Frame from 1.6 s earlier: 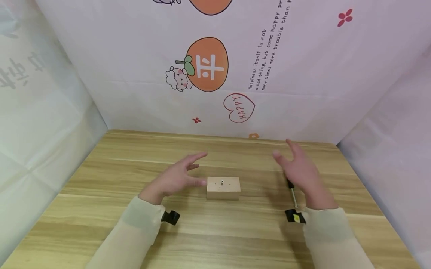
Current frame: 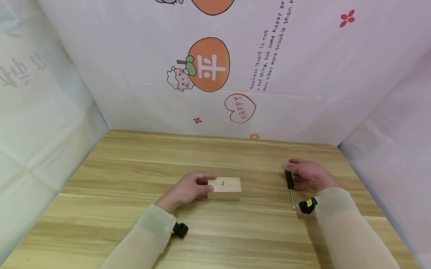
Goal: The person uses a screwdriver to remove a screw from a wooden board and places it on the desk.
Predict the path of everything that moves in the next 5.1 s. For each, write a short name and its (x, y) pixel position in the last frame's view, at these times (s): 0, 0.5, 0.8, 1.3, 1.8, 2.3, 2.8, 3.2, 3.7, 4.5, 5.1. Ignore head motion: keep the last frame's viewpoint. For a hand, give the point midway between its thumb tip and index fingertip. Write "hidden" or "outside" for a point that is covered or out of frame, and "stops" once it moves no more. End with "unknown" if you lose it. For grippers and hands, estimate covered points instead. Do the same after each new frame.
black-handled screwdriver: (290, 186) (289, 186) (288, 187) (280, 182) (272, 169) (266, 154) (255, 149) (245, 153) (237, 155) (229, 160) (225, 162)
right hand: (290, 164) (289, 170) (288, 171) (284, 165) (279, 153) (277, 140) (271, 133) (258, 137) (249, 140) (238, 146) (232, 148)

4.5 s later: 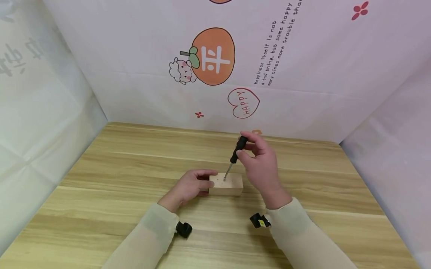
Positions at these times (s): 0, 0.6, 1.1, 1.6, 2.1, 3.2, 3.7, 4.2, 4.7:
right hand: (243, 142) (236, 145) (233, 148) (231, 148) (229, 146) (228, 150) (228, 146) (228, 150) (227, 151)

